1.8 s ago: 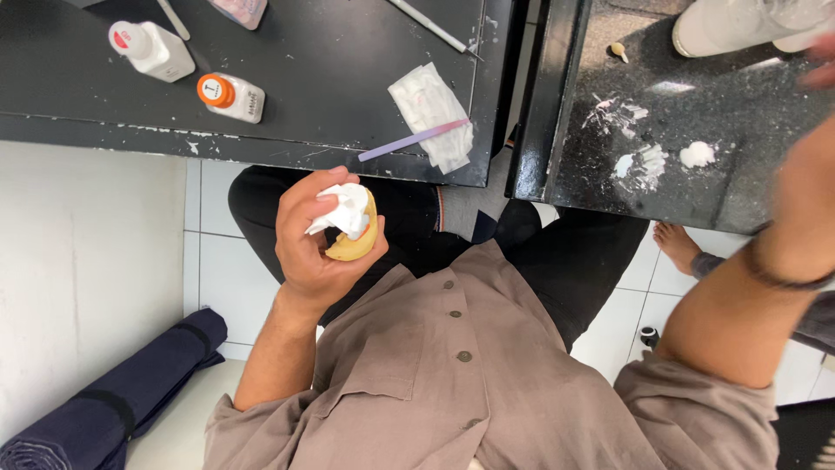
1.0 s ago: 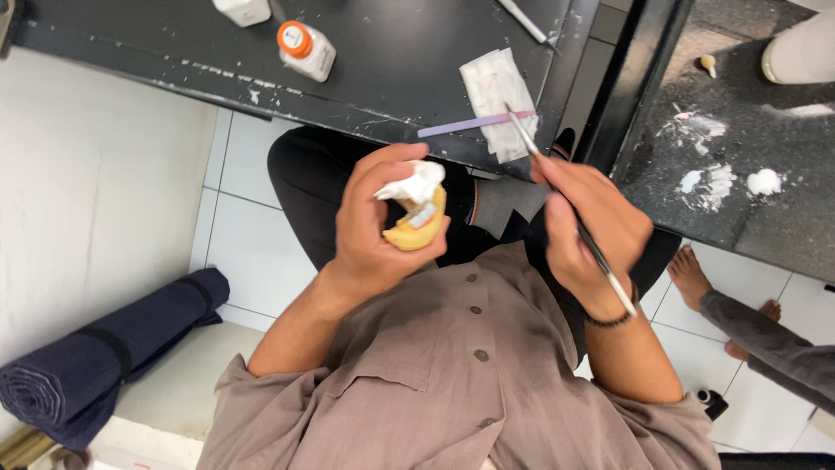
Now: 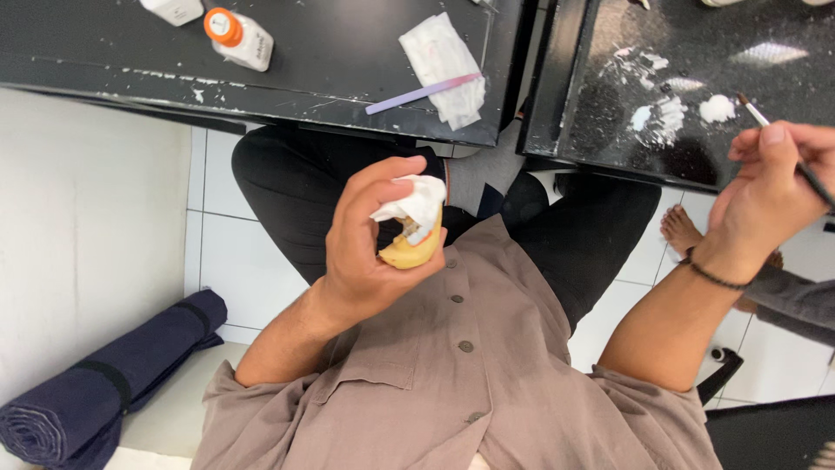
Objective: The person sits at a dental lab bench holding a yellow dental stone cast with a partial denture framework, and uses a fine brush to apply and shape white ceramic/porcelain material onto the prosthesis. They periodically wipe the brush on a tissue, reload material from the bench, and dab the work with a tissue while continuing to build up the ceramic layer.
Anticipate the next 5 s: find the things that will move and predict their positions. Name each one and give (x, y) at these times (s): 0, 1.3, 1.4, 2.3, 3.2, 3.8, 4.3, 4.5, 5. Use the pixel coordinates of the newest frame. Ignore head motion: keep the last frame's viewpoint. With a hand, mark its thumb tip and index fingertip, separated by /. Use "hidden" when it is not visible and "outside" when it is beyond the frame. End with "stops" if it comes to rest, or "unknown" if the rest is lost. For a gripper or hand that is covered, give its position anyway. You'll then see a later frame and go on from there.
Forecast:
yellow dental cast: (411, 244) (425, 232) (424, 233) (478, 255) (478, 261) (479, 263) (480, 265) (480, 266) (486, 272)
crumpled white tissue: (415, 204) (425, 188) (423, 189) (493, 210) (504, 219) (505, 222) (509, 225) (510, 225) (521, 236)
fine black-handled brush: (796, 162) (780, 174) (780, 173) (591, 330) (568, 335) (563, 343) (559, 347) (561, 349) (569, 350)
left hand: (443, 233)/(406, 183) (454, 228)/(425, 171) (452, 229)/(422, 173) (505, 260)/(491, 192) (512, 270)/(497, 204) (512, 267)/(498, 206) (513, 266)/(498, 208) (513, 267)/(498, 210) (518, 268)/(509, 226)
right hand: (777, 116)/(790, 121) (739, 133)/(755, 145) (737, 132)/(751, 145) (538, 300)/(559, 292) (512, 292)/(543, 286) (510, 298)/(537, 292) (509, 298)/(537, 294) (511, 297)/(537, 295) (523, 303)/(549, 304)

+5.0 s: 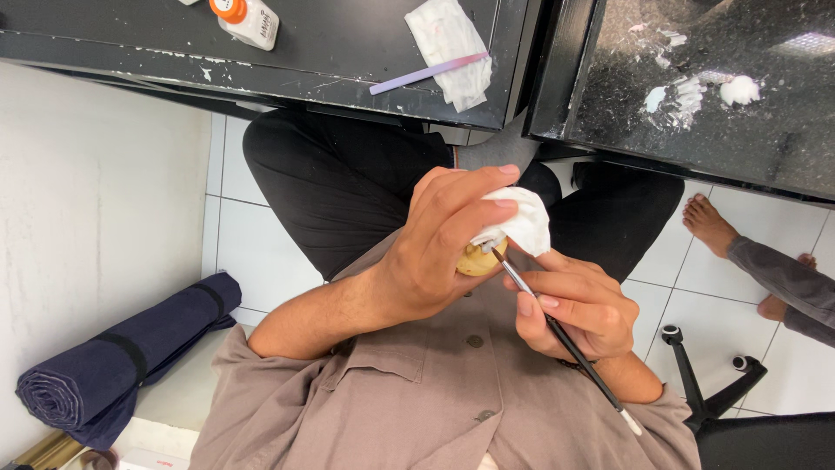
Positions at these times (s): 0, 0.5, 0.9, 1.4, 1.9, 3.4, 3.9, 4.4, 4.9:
yellow dental cast: (481, 256) (482, 256) (482, 258) (484, 265) (483, 272) (481, 260) (468, 201) (488, 253) (488, 252)
crumpled white tissue: (519, 219) (520, 219) (521, 222) (528, 232) (530, 240) (518, 222) (546, 248) (520, 211) (522, 209)
fine black-handled brush: (566, 341) (564, 341) (566, 342) (573, 345) (563, 348) (559, 344) (622, 351) (580, 340) (570, 337)
left hand: (517, 254)/(504, 207) (517, 254)/(504, 208) (518, 256)/(505, 210) (523, 257)/(513, 218) (517, 258)/(513, 229) (518, 268)/(506, 205) (511, 240)/(533, 237) (519, 255)/(515, 189) (516, 257)/(512, 189)
right hand: (522, 291)/(547, 292) (520, 289)/(548, 290) (522, 291)/(550, 293) (528, 297)/(557, 296) (511, 304)/(552, 303) (510, 299)/(544, 296) (567, 300)/(602, 297) (539, 304)/(567, 299) (526, 291)/(549, 287)

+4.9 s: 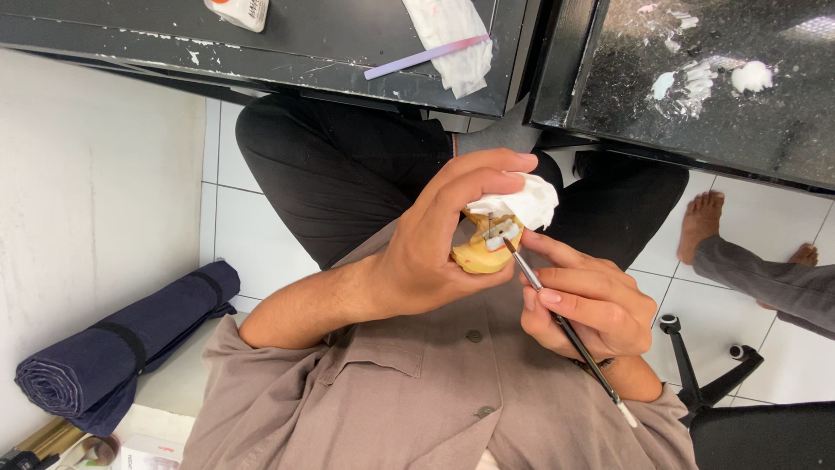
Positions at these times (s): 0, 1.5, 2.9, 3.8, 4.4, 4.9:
crumpled white tissue: (522, 201) (521, 212) (529, 226) (532, 226) (533, 227) (539, 221)
fine black-handled brush: (569, 332) (578, 342) (561, 348) (563, 347) (558, 346) (575, 350)
left hand: (516, 250)/(512, 180) (519, 260)/(509, 191) (524, 265)/(515, 206) (523, 261)/(516, 208) (524, 257)/(519, 208) (522, 253)/(521, 205)
right hand: (525, 285)/(549, 282) (536, 296)/(567, 297) (518, 302)/(545, 305) (518, 302)/(547, 303) (512, 300)/(537, 303) (530, 304)/(555, 300)

